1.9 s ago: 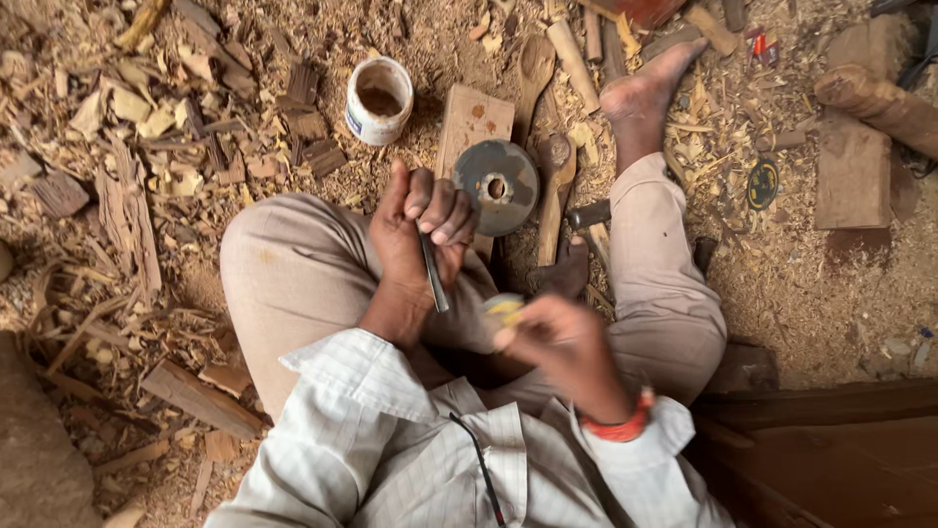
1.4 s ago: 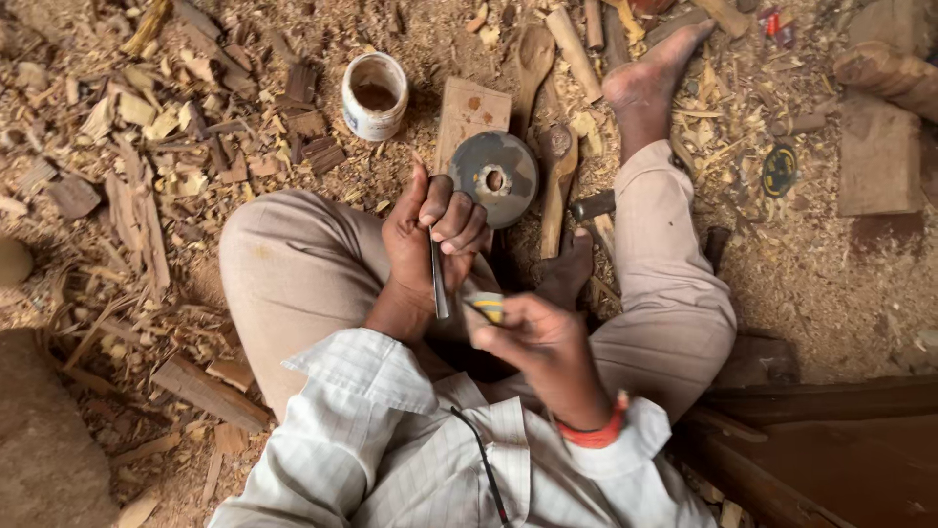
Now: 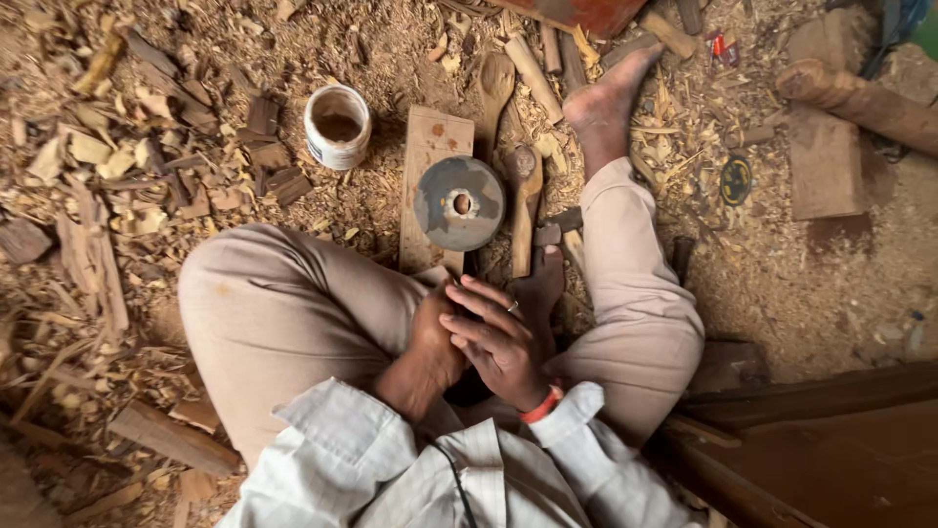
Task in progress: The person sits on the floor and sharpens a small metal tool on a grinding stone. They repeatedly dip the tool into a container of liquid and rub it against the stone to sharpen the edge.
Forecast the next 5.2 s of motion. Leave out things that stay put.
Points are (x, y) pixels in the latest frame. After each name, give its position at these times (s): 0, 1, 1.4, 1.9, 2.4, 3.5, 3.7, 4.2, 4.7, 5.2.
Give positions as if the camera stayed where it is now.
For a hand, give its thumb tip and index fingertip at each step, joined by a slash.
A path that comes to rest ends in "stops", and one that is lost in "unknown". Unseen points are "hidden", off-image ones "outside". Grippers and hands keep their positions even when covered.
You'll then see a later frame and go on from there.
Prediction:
small metal gouge: hidden (452, 198) (451, 212) (453, 187) hidden (481, 190) (491, 243) (498, 265) (507, 290) (518, 318)
left hand: (445, 279)/(475, 283) (479, 299)/(458, 257) (476, 302)/(458, 262) (481, 304)/(459, 259) (478, 299)/(460, 260) (489, 270)/(473, 249) (483, 258)/(475, 232) (518, 333)/(518, 315) (535, 362)/(536, 350) (514, 336)/(505, 310)
right hand: (462, 327)/(452, 310) (463, 207)/(453, 199) (461, 216)/(458, 213) (462, 196)/(460, 194) (462, 207)/(457, 207) (491, 194)/(482, 196) (502, 249)/(490, 248) (512, 318)/(509, 307) (516, 341)/(514, 332) (526, 323)/(529, 324)

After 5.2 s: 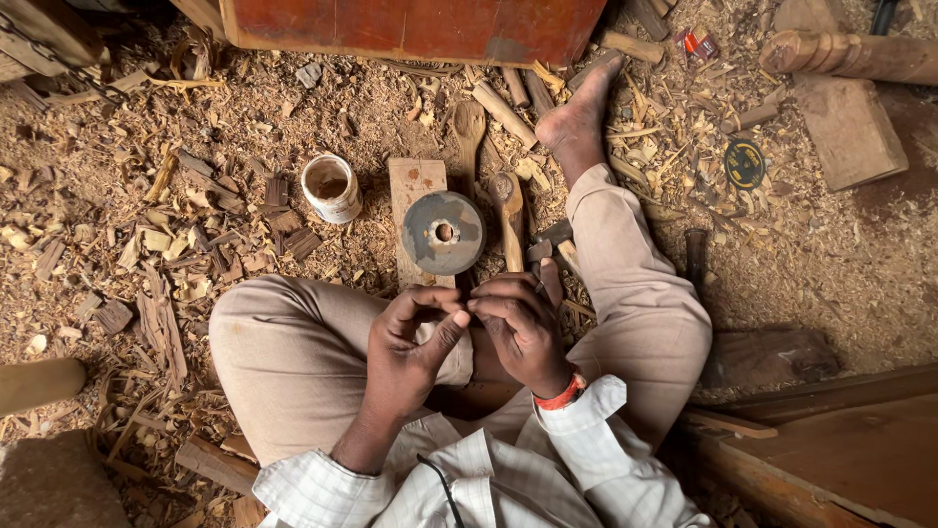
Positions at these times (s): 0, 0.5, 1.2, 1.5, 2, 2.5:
small metal gouge: (467, 304) (466, 305) (519, 285) (529, 304) (514, 300) (510, 275)
white plastic jar: (331, 188) (331, 188) (331, 188) (331, 188) (321, 185) (99, 276)
left hand: (466, 320)/(458, 300) (456, 315)/(450, 295) (433, 297)/(433, 279) (404, 254)/(372, 220) (345, 201)/(287, 172) (134, 271)/(77, 271)
right hand: (479, 307)/(475, 305) (477, 305)/(475, 302) (525, 273)/(513, 268) (515, 272)/(514, 271) (503, 267)/(496, 268) (496, 243)/(489, 240)

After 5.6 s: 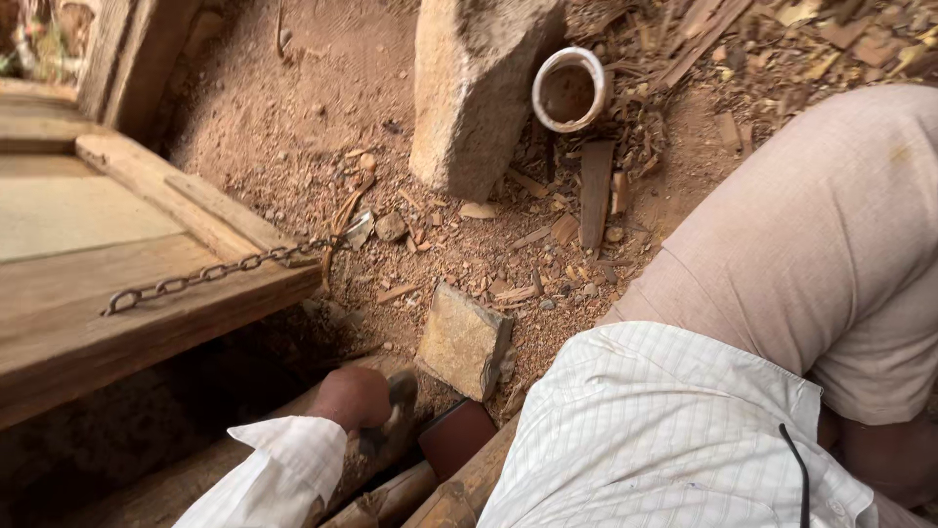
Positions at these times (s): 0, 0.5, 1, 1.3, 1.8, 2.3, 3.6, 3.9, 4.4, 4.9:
round grey grinding disc: (393, 408) (473, 408) (488, 419) (490, 414) hidden hidden hidden hidden hidden hidden
left hand: (380, 404)/(374, 400) (456, 423)/(438, 418) (473, 437)/(459, 420) (473, 446)/(446, 426) (852, 413)/(898, 383) outside outside outside outside outside

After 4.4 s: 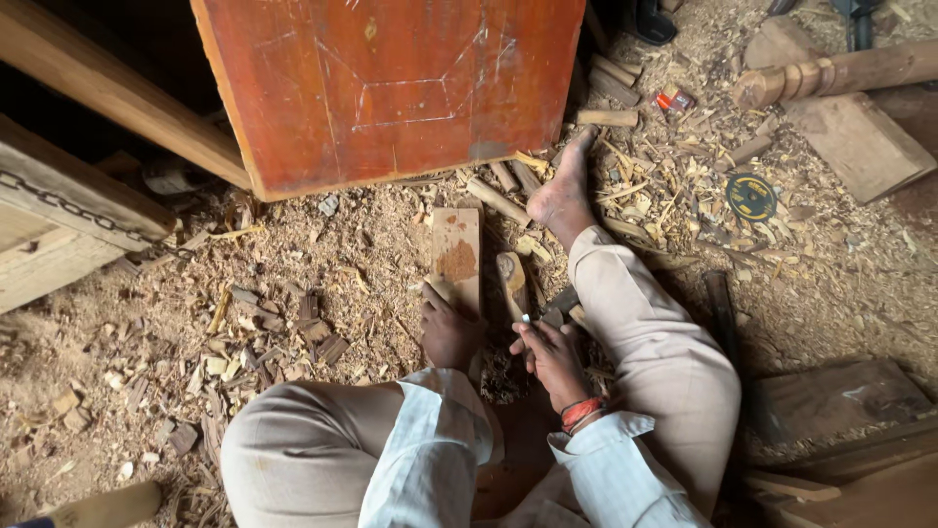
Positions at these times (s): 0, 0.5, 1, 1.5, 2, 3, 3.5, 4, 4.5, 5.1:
small metal gouge: (532, 329) (531, 328) (501, 311) (486, 307) (486, 314) (485, 332) (489, 346) (489, 302) (492, 295) (472, 303)
flat stained wooden block: (456, 270) (422, 285) (426, 299) (426, 299) (384, 323) (370, 349) stops
long wooden spoon: (474, 256) (474, 256) (474, 256) (471, 252) (475, 291) (436, 298) (410, 318) stops
left hand: (483, 314)/(419, 284) (461, 338)/(393, 303) (416, 383)/(393, 353) (422, 336)/(360, 316) (414, 330)/(346, 307) outside outside outside outside outside
right hand: (523, 325)/(512, 328) (519, 327)/(509, 332) (488, 313)/(497, 313) (474, 318)/(487, 303) (498, 344)/(491, 341) (475, 342)/(474, 339) (473, 351)/(476, 345) (469, 304)/(474, 307) (476, 302)/(478, 300) (458, 308)/(461, 313)

